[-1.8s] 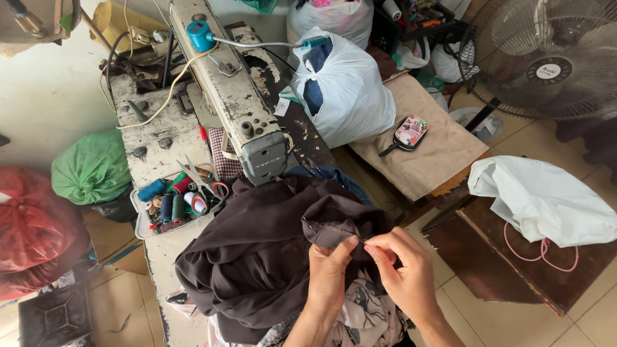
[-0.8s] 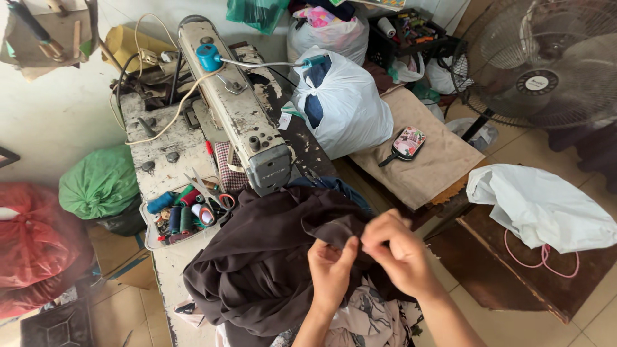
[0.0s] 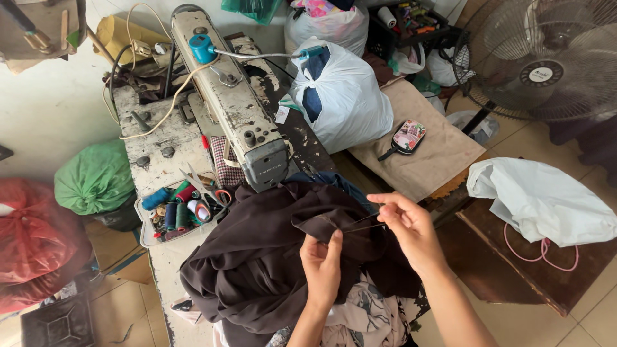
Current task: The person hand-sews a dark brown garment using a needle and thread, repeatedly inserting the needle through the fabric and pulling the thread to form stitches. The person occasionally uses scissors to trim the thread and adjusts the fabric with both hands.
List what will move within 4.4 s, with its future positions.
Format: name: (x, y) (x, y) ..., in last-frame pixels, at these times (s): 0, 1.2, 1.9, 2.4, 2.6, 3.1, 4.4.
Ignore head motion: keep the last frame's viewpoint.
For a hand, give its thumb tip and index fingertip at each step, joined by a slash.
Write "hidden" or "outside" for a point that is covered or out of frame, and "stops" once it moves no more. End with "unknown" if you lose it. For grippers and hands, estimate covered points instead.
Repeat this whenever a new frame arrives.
sewing needle with thread: (379, 224) (384, 214) (400, 240) (420, 227) (397, 226) (429, 201) (475, 197)
left hand: (338, 234)/(337, 228) (351, 237)/(336, 219) (343, 231)/(329, 216) (342, 230)/(327, 214) (348, 233)/(329, 213) (356, 238)/(339, 217) (345, 234)/(329, 215)
right hand: (381, 211)/(373, 201) (400, 204)/(393, 203) (418, 235)/(419, 239) (432, 226)/(433, 228) (422, 210)/(417, 212) (450, 192)/(444, 195) (502, 182)/(482, 184)

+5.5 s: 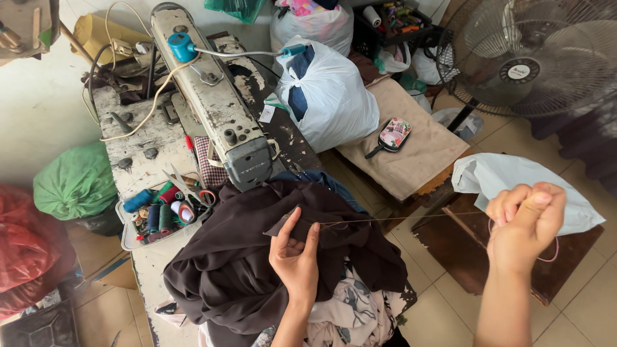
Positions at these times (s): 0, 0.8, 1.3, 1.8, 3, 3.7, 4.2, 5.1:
sewing needle with thread: (516, 203) (576, 192) (460, 192) (332, 223) (506, 181) (495, 187) (469, 202) (443, 214)
left hand: (316, 226)/(299, 209) (307, 223)/(287, 207) (313, 224)/(291, 207) (312, 227)/(291, 208) (368, 234)/(370, 234) (350, 234)/(354, 251) (349, 246)/(339, 220) (378, 248)/(375, 251)
right hand: (546, 194)/(526, 199) (582, 198)/(567, 207) (457, 191)/(460, 195) (340, 225)/(342, 227) (500, 177)/(491, 179) (488, 183)/(483, 184) (470, 200)/(459, 201) (444, 216)/(433, 217)

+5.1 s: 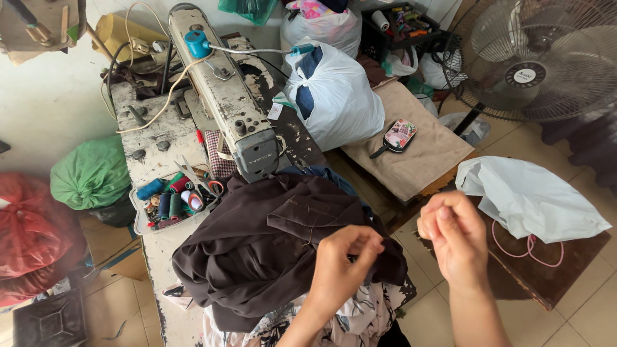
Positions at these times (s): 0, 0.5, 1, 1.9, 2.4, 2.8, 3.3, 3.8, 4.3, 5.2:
sewing needle with thread: (443, 208) (441, 201) (437, 204) (436, 199) (418, 199) (459, 185) (370, 215) (351, 250) (396, 159) (338, 245)
left hand: (378, 240)/(375, 242) (334, 218)/(328, 250) (321, 217)/(320, 251) (399, 242)/(395, 227) (387, 240)/(376, 212) (385, 264)/(387, 253) (289, 245)/(288, 232) (295, 244)/(296, 230) (301, 229)/(304, 222) (301, 223)/(306, 219)
right hand: (443, 210)/(433, 211) (444, 207)/(439, 209) (437, 207)/(438, 210) (440, 200)/(432, 205) (423, 200)/(409, 203) (461, 184)/(449, 183) (374, 212)/(375, 213) (351, 257)/(359, 251) (388, 164)/(395, 152) (341, 253)/(343, 248)

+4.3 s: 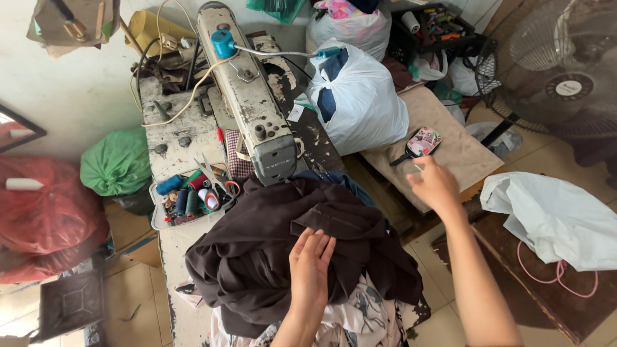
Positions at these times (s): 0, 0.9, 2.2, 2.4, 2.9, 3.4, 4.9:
dark brown garment: (287, 248) (278, 246) (278, 239) (278, 240) (279, 240) (278, 240) (278, 248)
sewing needle with thread: (415, 169) (350, 255) (348, 242) (348, 242) (349, 243) (351, 235) (360, 235)
left hand: (313, 235)/(316, 228) (314, 230)/(319, 226) (342, 247)/(330, 229) (343, 247)/(329, 229) (342, 247)/(329, 229) (343, 248)/(325, 231) (342, 245)/(330, 226)
right hand: (405, 173)/(413, 161) (352, 263)/(355, 259) (363, 238)/(356, 234) (360, 238)/(356, 235) (356, 237)/(355, 236) (352, 236)/(359, 224) (363, 230)/(359, 205)

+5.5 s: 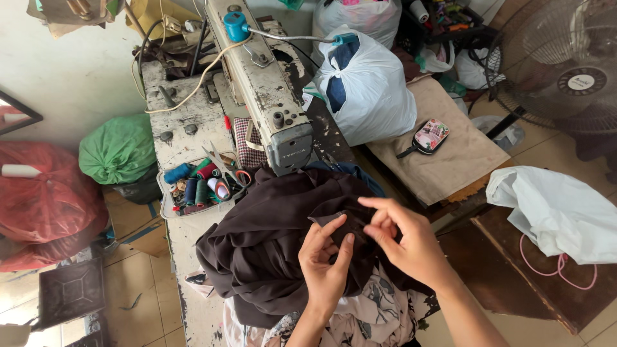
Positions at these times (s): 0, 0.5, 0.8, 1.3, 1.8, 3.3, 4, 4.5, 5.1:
sewing needle with thread: (364, 228) (398, 218) (392, 221) (416, 217) (439, 214) (472, 208) (361, 234) (362, 240) (405, 226)
left hand: (353, 237)/(345, 215) (340, 229)/(330, 210) (348, 224)/(327, 216) (349, 220)/(338, 221) (346, 222)/(336, 217) (337, 220)/(319, 209) (333, 220)/(312, 208) (330, 220)/(309, 207) (325, 225)/(310, 203)
right hand: (366, 229)/(363, 201) (413, 206)/(416, 200) (404, 215)/(408, 209) (428, 212)/(433, 213) (463, 209)/(461, 210) (475, 206)/(486, 204) (365, 237)/(366, 236) (366, 243)/(367, 246) (424, 228)/(422, 235)

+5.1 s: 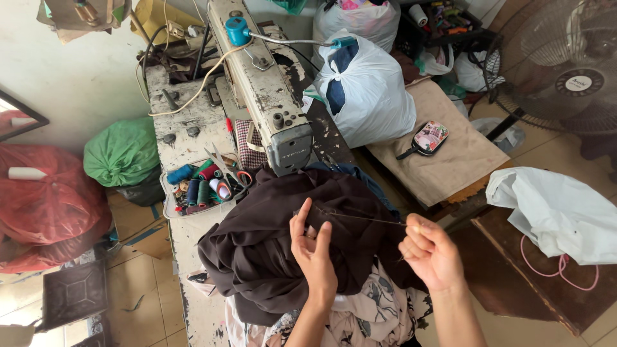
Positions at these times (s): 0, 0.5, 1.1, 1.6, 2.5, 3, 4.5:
sewing needle with thread: (405, 225) (430, 218) (405, 203) (342, 226) (340, 225) (336, 231) (341, 226)
left hand: (327, 223)/(311, 202) (322, 217)/(310, 200) (328, 219)/(313, 203) (332, 221)/(318, 202) (334, 222)/(321, 203) (327, 222)/(315, 202) (332, 225)/(325, 205)
right hand: (423, 226)/(421, 233) (454, 220)/(449, 225) (412, 202)/(407, 183) (344, 230)/(348, 230) (344, 229)/(350, 228) (340, 235)/(345, 229) (348, 226)/(347, 204)

